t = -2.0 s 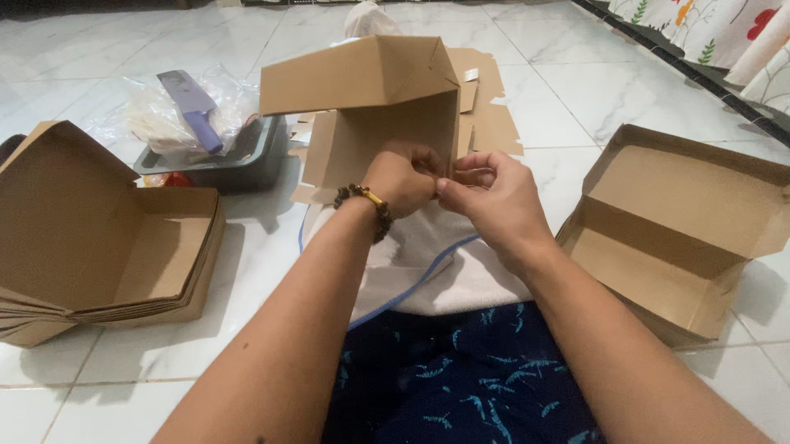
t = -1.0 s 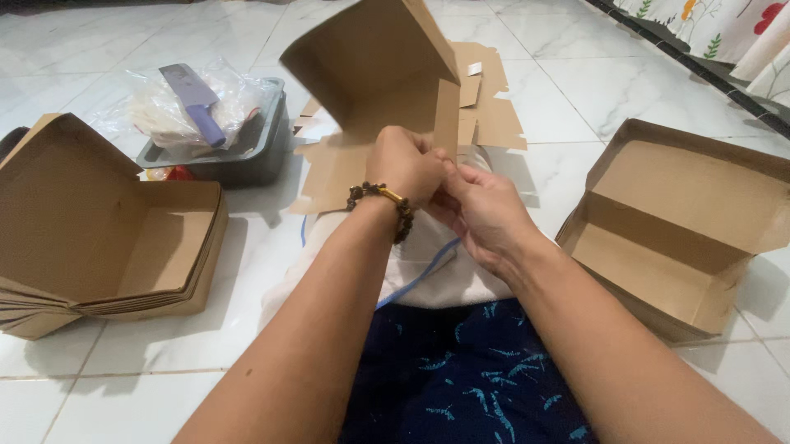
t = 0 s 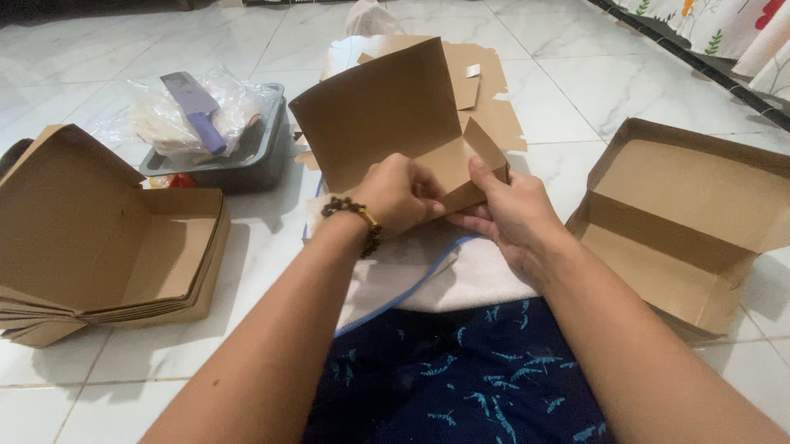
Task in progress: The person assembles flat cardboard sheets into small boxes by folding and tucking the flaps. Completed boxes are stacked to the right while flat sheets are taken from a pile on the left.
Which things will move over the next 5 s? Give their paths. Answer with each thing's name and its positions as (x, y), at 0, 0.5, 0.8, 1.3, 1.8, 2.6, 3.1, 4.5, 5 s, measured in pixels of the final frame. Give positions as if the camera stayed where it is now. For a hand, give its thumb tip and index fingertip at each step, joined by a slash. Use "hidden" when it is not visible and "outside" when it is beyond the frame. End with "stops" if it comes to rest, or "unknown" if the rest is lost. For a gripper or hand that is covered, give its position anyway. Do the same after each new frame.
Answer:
brown cardboard clamshell box: (401, 138) (429, 149) (375, 116) (366, 112) (367, 112) (366, 112) (363, 117) (380, 113) (411, 113)
left hand: (437, 211)/(438, 197) (422, 228)/(419, 215) (427, 140)/(424, 139) (431, 151)/(422, 139) (432, 138)/(426, 133) (450, 128)/(440, 126) (444, 136)/(440, 134) (439, 129)/(441, 133) (462, 120)/(471, 133)
right hand: (474, 156)/(461, 173) (518, 134)/(502, 148) (451, 154)/(419, 161) (443, 170)/(431, 169) (455, 154)/(446, 155) (466, 119)/(464, 115) (460, 133)/(461, 131) (458, 140)/(461, 108) (458, 144)/(475, 92)

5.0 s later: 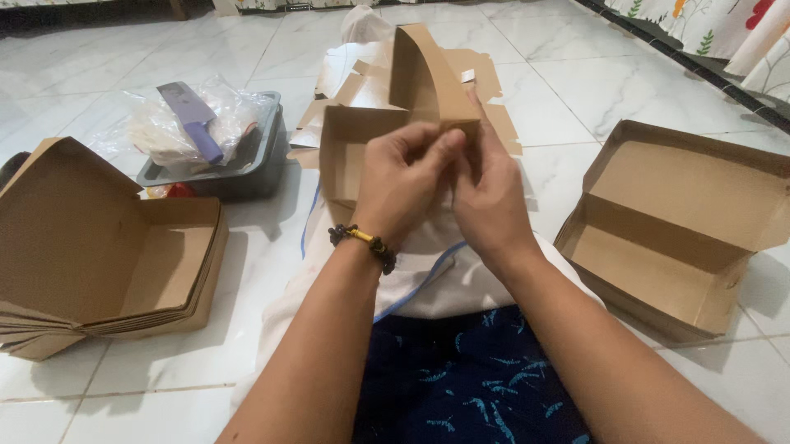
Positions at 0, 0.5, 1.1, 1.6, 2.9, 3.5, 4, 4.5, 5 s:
brown cardboard clamshell box: (401, 121) (381, 135) (423, 159) (446, 194) (442, 140) (411, 147) (377, 150) (370, 158) (402, 155)
left hand: (451, 127)/(461, 139) (447, 118)/(453, 124) (411, 86)/(412, 97) (343, 147)/(355, 145) (258, 126)/(317, 155) (327, 126)/(371, 130) (282, 144)/(327, 116) (288, 156)/(332, 135) (246, 129)/(279, 126)
right hand: (448, 150)/(464, 99) (438, 161)/(433, 169) (468, 171)/(463, 150) (514, 167)/(519, 138) (576, 107)/(555, 116) (533, 116)/(528, 122) (430, 165)/(450, 165) (428, 180)/(433, 182) (462, 131)/(450, 127)

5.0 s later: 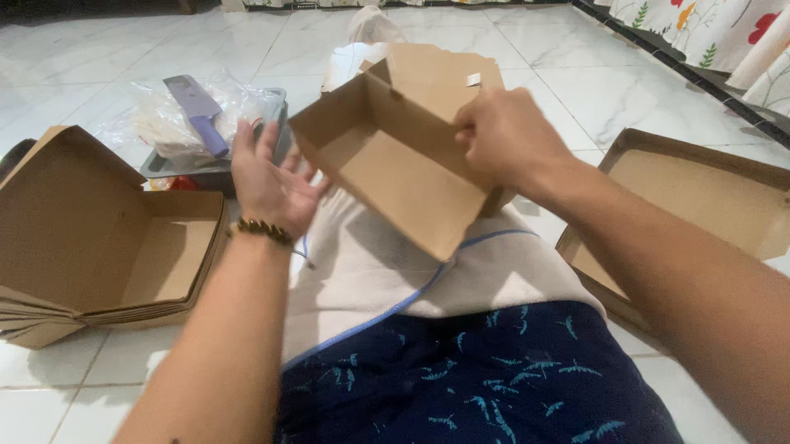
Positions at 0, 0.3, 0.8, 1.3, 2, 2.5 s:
brown cardboard clamshell box: (407, 154) (423, 176) (416, 192) (416, 195) (683, 157) (669, 196)
left hand: (254, 124)/(285, 123) (327, 88)/(333, 88) (379, 148)/(383, 147) (385, 146)/(390, 140) (499, 116)/(468, 121) (538, 164)/(541, 208)
right hand: (468, 132)/(457, 128) (485, 151)/(457, 136) (456, 161)/(448, 158) (436, 162)/(417, 147) (602, 234)/(570, 194) (615, 267)/(587, 251)

